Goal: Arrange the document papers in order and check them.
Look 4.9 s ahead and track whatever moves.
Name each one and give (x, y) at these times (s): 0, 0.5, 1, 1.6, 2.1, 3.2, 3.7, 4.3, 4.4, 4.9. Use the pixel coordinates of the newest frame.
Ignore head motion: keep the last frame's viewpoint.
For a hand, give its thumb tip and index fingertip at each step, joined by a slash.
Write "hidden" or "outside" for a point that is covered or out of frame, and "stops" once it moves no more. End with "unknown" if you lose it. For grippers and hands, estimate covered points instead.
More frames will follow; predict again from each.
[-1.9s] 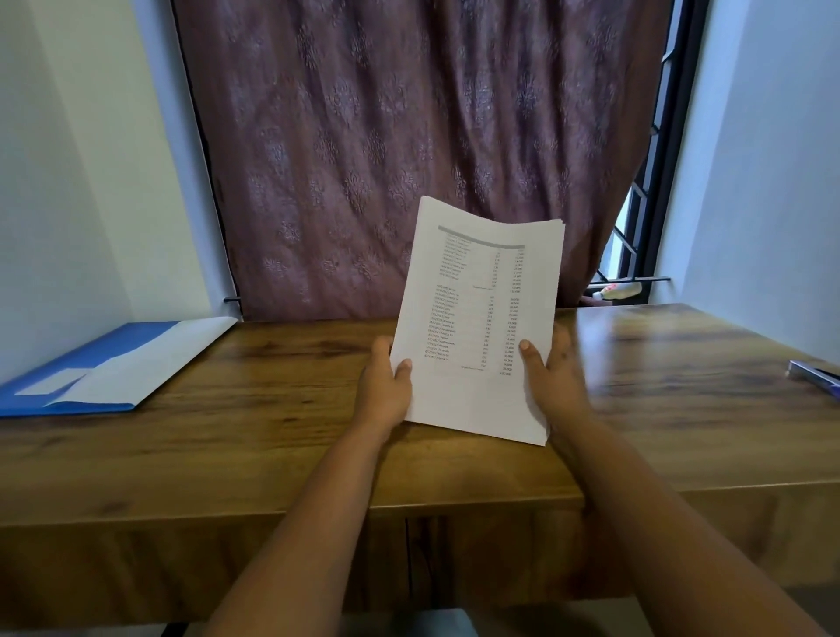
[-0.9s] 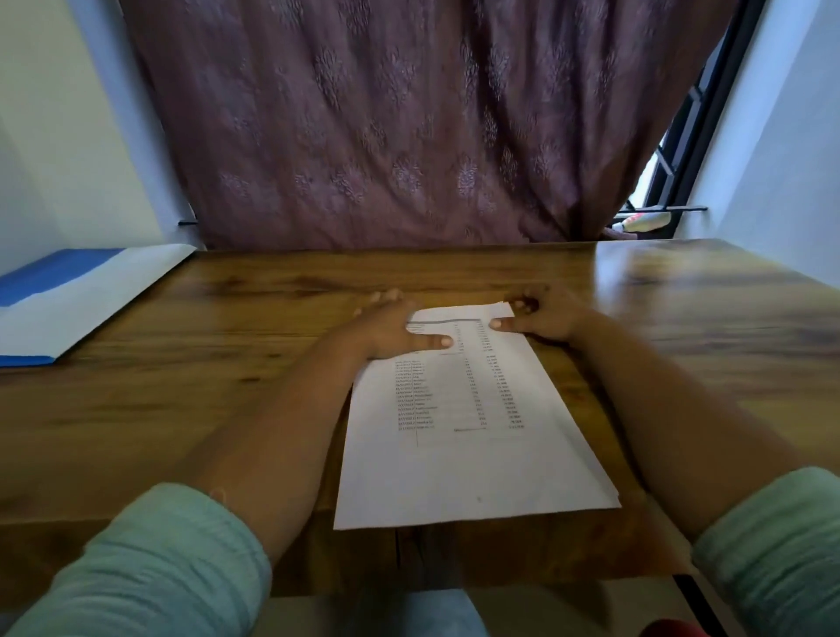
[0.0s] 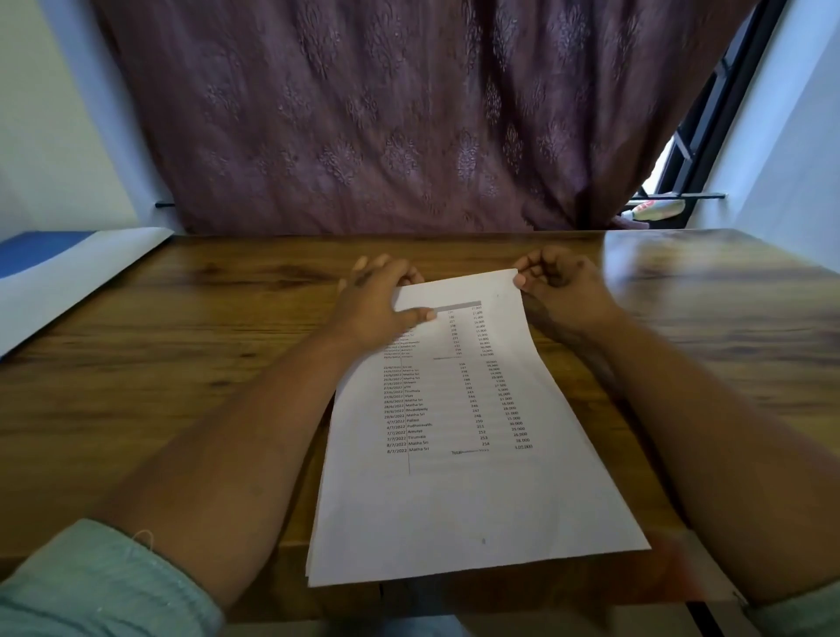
stack of printed papers: (453, 414) (452, 413) (453, 419) (454, 415) (463, 400) (463, 400) (463, 400) (466, 417) (464, 417) (455, 416)
sheet with printed table: (453, 405) (451, 404) (450, 411) (449, 401) (426, 369) (189, 305) (187, 311) stops
two-column text sheet: hidden hidden hidden hidden hidden (429, 403) (429, 403) (459, 419) (457, 416) (451, 411)
left hand: (436, 311)/(419, 287) (423, 294)/(415, 279) (419, 282)/(414, 273) (423, 285)/(415, 278) (375, 235)/(373, 243) (217, 327)/(187, 319) (357, 293)/(348, 274) (438, 346)/(415, 299) (438, 345)/(418, 299) (422, 305)/(414, 293)
right hand: (516, 278)/(515, 273) (504, 282)/(517, 269) (509, 277)/(516, 271) (506, 275)/(515, 265) (483, 321)/(486, 296) (229, 323)/(257, 304) (537, 275)/(522, 277) (490, 321)/(500, 296) (502, 302)/(505, 289) (513, 279)/(510, 276)

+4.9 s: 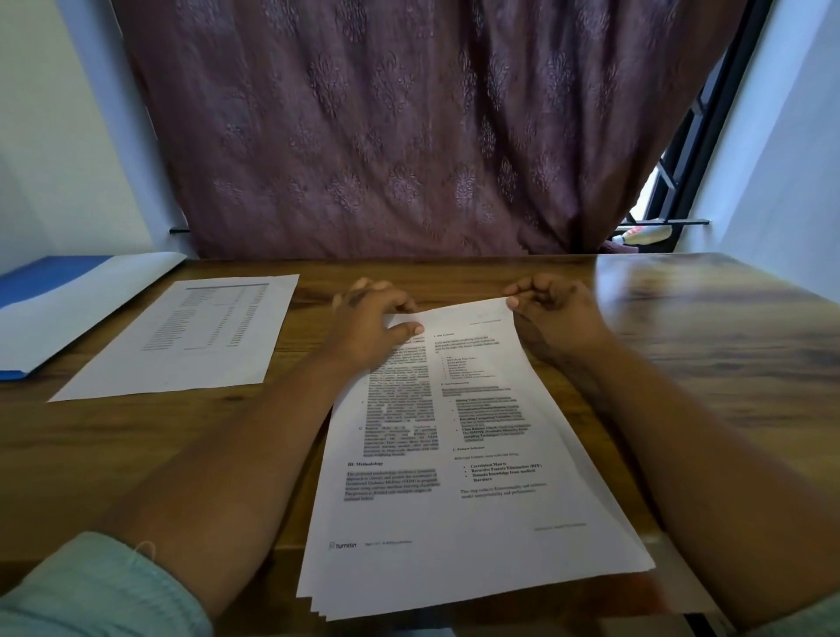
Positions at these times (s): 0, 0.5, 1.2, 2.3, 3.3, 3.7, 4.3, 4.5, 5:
stack of printed papers: (457, 431) (458, 429) (467, 442) (453, 459) (461, 487) (460, 485) (461, 530) stops
two-column text sheet: (453, 423) (454, 422) (557, 260) (414, 290) (405, 303) stops
two-column sheet with bullet lists: hidden hidden (450, 448) (450, 448) (456, 487) (457, 477) (478, 443) (472, 371) (412, 280)
left hand: (424, 324)/(417, 314) (419, 316)/(415, 314) (422, 328)/(392, 317) (394, 337)/(391, 316) (430, 374)/(422, 342) (435, 360)/(430, 340) (432, 342)/(412, 300) (424, 333)/(378, 259) (387, 307)/(377, 281)
right hand: (509, 300)/(506, 297) (506, 289)/(504, 298) (612, 303)/(606, 301) (460, 309)/(461, 287) (505, 351)/(500, 344) (500, 321)/(503, 335) (507, 296)/(509, 306) (553, 261)/(550, 269) (477, 315)/(478, 303)

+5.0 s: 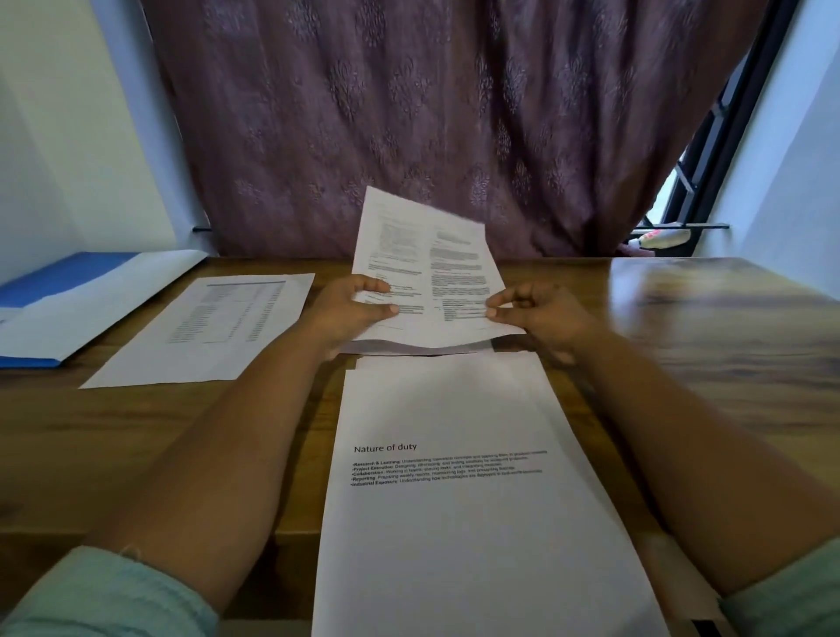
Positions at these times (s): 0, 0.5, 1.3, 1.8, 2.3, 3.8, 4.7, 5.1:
stack of printed papers: (462, 479) (462, 479) (463, 483) (475, 539) (466, 481) (474, 535) (470, 483) (470, 492)
two-column sheet with bullet lists: (424, 278) (414, 305) stops
"Nature of duty" sheet: (459, 475) (459, 475) (463, 472) (487, 368) (559, 298) (664, 352) stops
"Important technology learnt" sheet: hidden hidden hidden (468, 532) (460, 480) (481, 436) (596, 297) (592, 310)
SRU internship review cover sheet: hidden hidden hidden hidden hidden (345, 484) (460, 486) (464, 493)
left hand: (400, 306)/(390, 280) (378, 327)/(359, 316) (438, 396)/(433, 356) (437, 347)/(451, 310) (476, 339)/(460, 316) (447, 307)/(443, 300) (468, 329)/(450, 309) (496, 395)/(479, 350)
right hand: (488, 315)/(489, 303) (480, 314)/(475, 298) (510, 372)/(502, 354) (572, 261)/(565, 274) (605, 309)/(629, 259) (543, 377)/(515, 353) (635, 301)/(673, 270) (565, 332)/(579, 311)

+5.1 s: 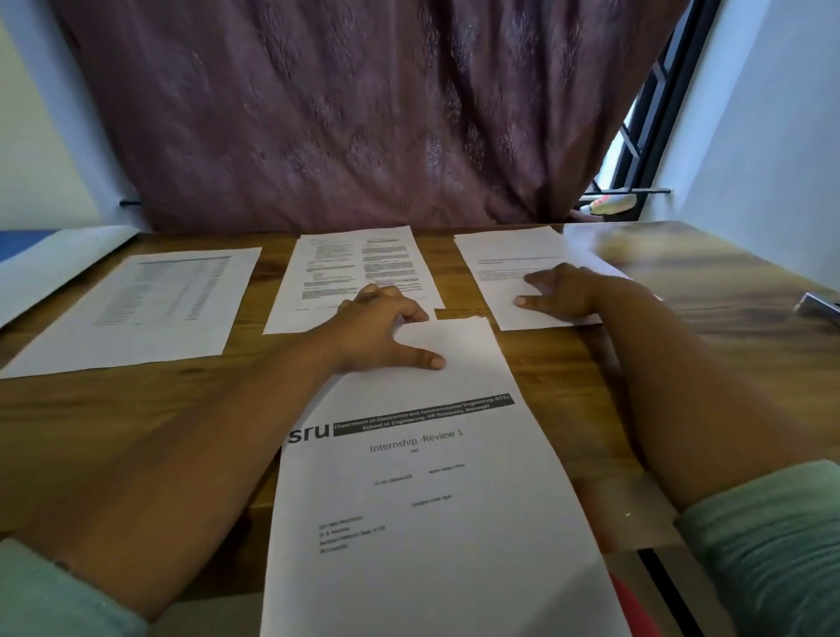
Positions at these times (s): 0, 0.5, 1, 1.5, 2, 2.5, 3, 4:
stack of printed papers: (420, 453) (421, 448) (421, 456) (424, 458) (429, 463) (422, 471) stops
SRU internship review cover sheet: (420, 457) (423, 449) (421, 451) (430, 449) (446, 451) (447, 396) (429, 355) (427, 328)
left hand: (446, 360)/(431, 317) (424, 322)/(415, 307) (439, 348)/(427, 331) (418, 330)/(416, 324) (430, 341)/(428, 311) (368, 321)/(371, 300) (361, 296)/(341, 270) (376, 300)/(379, 264)
right hand: (516, 297)/(530, 276) (462, 276)/(467, 278) (451, 361)/(449, 325) (453, 321)/(447, 308) (449, 306)/(450, 301) (461, 275)/(463, 291) (459, 297)/(475, 284) (544, 292)/(606, 275)

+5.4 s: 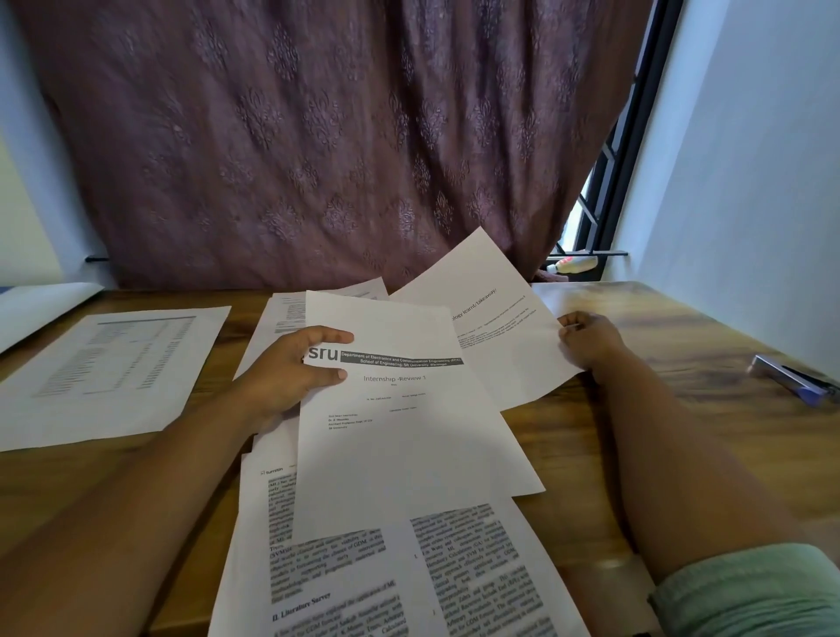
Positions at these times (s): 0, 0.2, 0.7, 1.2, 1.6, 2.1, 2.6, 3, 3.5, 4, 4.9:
sheet with printed table: (118, 370) (118, 370) (118, 370) (115, 372) (112, 371) (95, 381) (95, 381) (95, 381) (95, 381) (96, 377) (124, 372)
two-column sheet with bullet lists: (289, 322) (289, 322) (289, 322) (289, 322) (289, 322) (289, 322) (258, 324) (275, 324) (282, 324) (314, 345) (314, 345)
"Important technology learnt" sheet: (492, 322) (489, 323) (485, 339) stops
SRU internship review cover sheet: (398, 405) (399, 403) (379, 366) (321, 357) (318, 353) (378, 334) (403, 363) (408, 361) (406, 352) (385, 369) (377, 367)
left hand: (348, 372)/(352, 339) (346, 370)/(352, 338) (309, 346)/(311, 319) (104, 352)/(26, 359) (120, 370)/(31, 364) (247, 339)/(206, 327) (291, 351)/(273, 338) (275, 344)/(264, 344) (271, 346)/(264, 345) (203, 347)/(102, 344) (191, 348)/(159, 331)
right hand: (565, 331)/(557, 329) (564, 336)/(564, 326) (417, 341)/(421, 313) (365, 330)/(362, 318) (349, 334)/(347, 320) (414, 335)/(421, 333) (439, 349)/(436, 340) (446, 346)/(438, 331) (448, 341)/(443, 323) (424, 350)/(422, 336) (422, 350)/(419, 336)

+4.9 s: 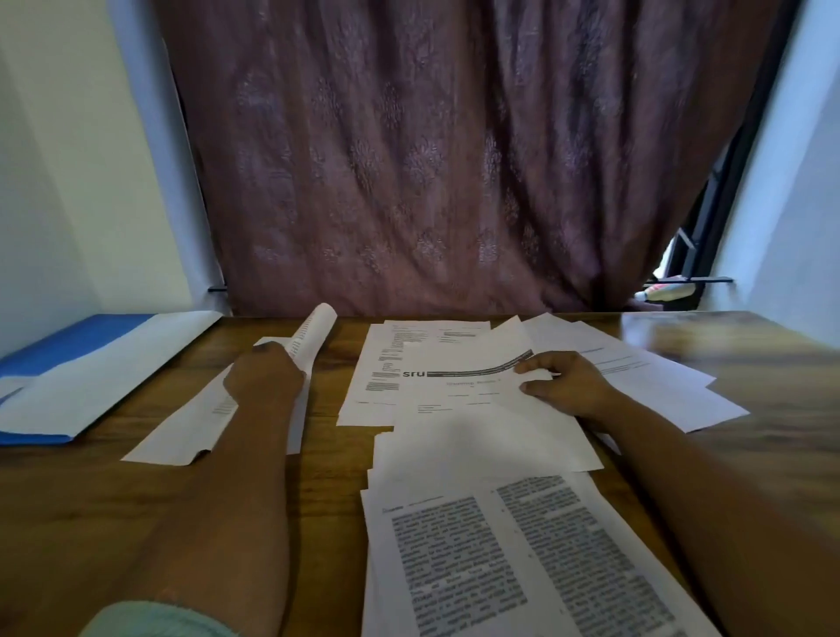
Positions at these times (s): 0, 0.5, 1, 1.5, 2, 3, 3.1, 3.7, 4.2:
stack of printed papers: (512, 552) (512, 552) (512, 552) (512, 552) (512, 552) (558, 613) (558, 617) (523, 635) outside
sheet with printed table: (249, 394) (414, 390) (630, 384) (587, 405) stops
SRU internship review cover sheet: (479, 401) (573, 357) (684, 306) (507, 335) (250, 369) (245, 392) stops
dense literature survey sheet: (525, 571) (525, 571) (525, 571) (525, 571) (525, 571) (598, 608) (600, 608) (581, 587) (546, 498)

